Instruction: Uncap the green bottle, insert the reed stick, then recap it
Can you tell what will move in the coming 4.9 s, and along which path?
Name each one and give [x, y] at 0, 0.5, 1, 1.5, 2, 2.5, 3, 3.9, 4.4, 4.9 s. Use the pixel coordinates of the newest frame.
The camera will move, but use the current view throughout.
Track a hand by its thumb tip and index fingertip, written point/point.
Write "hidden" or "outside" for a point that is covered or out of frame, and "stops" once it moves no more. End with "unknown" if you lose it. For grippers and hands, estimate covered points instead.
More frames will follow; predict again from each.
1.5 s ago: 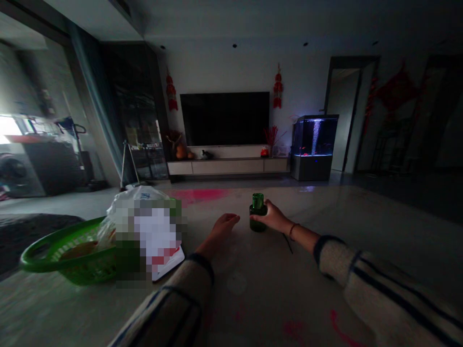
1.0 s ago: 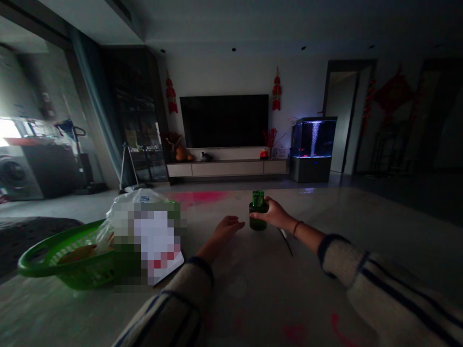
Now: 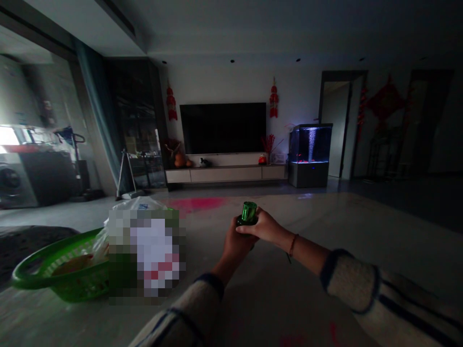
dark green glass bottle: [246, 229] [249, 228] [255, 233] stops
shiny green bottle cap: [249, 211] [254, 212] [262, 221] stops
left hand: [260, 234]/[248, 220] [262, 234]/[249, 221] [267, 245]/[254, 226] [266, 249]/[254, 229] stops
right hand: [238, 230]/[245, 217] [251, 202]/[257, 200] [257, 214]/[277, 223] [259, 220]/[265, 222] [269, 227]/[258, 219] [267, 231]/[257, 203] [263, 221]/[264, 214] [267, 224]/[262, 212] stops

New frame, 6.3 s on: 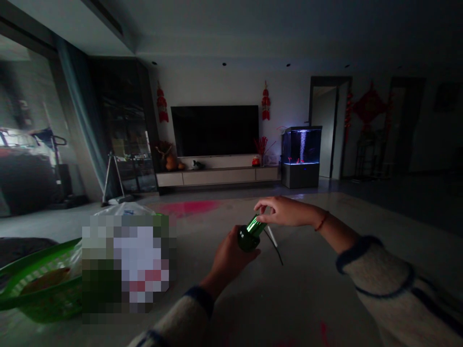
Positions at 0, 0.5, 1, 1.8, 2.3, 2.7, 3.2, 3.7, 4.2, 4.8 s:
right hand: [258, 221]/[254, 213] [264, 221]/[254, 207] [261, 227]/[253, 217] [259, 223]/[252, 214] [264, 230]/[250, 217] [256, 219]/[253, 211] [256, 220]/[253, 218] [262, 226]/[250, 220] [261, 227]/[250, 220] [257, 222]/[255, 217]

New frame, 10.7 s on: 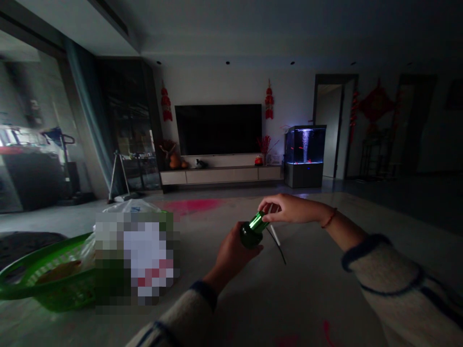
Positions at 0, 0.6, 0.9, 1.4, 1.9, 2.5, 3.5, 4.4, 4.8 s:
right hand: [264, 222]/[258, 214] [264, 221]/[255, 210] [265, 225]/[253, 205] [266, 224]/[255, 209] [267, 228]/[256, 214] [265, 225]/[256, 212] [265, 220]/[259, 212] [265, 220]/[259, 211] [268, 218]/[261, 209]

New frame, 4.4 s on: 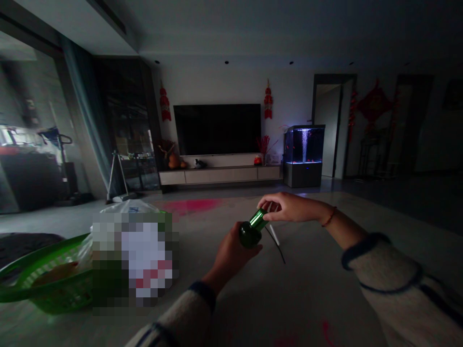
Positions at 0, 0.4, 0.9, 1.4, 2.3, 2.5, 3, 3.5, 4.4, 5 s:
shiny green bottle cap: [259, 219] [262, 217] [270, 219] [269, 216] [290, 237] [293, 238] [292, 237] [306, 223] [305, 229] [305, 229]
right hand: [264, 220]/[258, 211] [267, 217]/[261, 209] [273, 219]/[267, 211] [274, 220]/[266, 214] [298, 243]/[288, 229] [291, 245]/[283, 230] [291, 244]/[281, 228] [303, 223]/[303, 213] [300, 237]/[300, 221] [271, 261]/[269, 235]

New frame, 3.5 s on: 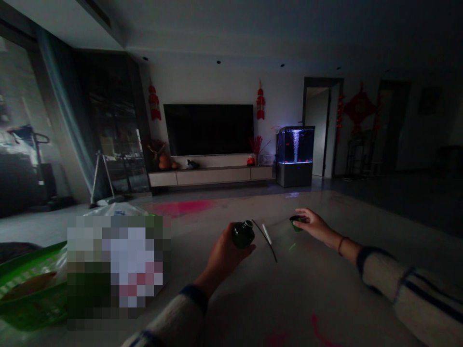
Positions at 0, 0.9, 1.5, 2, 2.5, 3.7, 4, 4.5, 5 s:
dark green glass bottle: [242, 236] [243, 237] [242, 235] [238, 231] [241, 230] [245, 235] [248, 225] [250, 224] [248, 230]
left hand: [253, 248]/[241, 229] [253, 248]/[241, 230] [254, 246]/[242, 228] [253, 238]/[242, 226] [254, 234]/[244, 221] [257, 238]/[243, 226] [243, 223]/[237, 218] [229, 218]/[230, 221] [230, 219]/[233, 225]
right hand: [294, 223]/[295, 212] [292, 236]/[292, 221] [264, 261]/[262, 235] [238, 261]/[240, 238] [241, 254]/[244, 232] [240, 257]/[244, 235] [245, 244]/[247, 224] [249, 239]/[245, 221] [252, 246]/[242, 230]

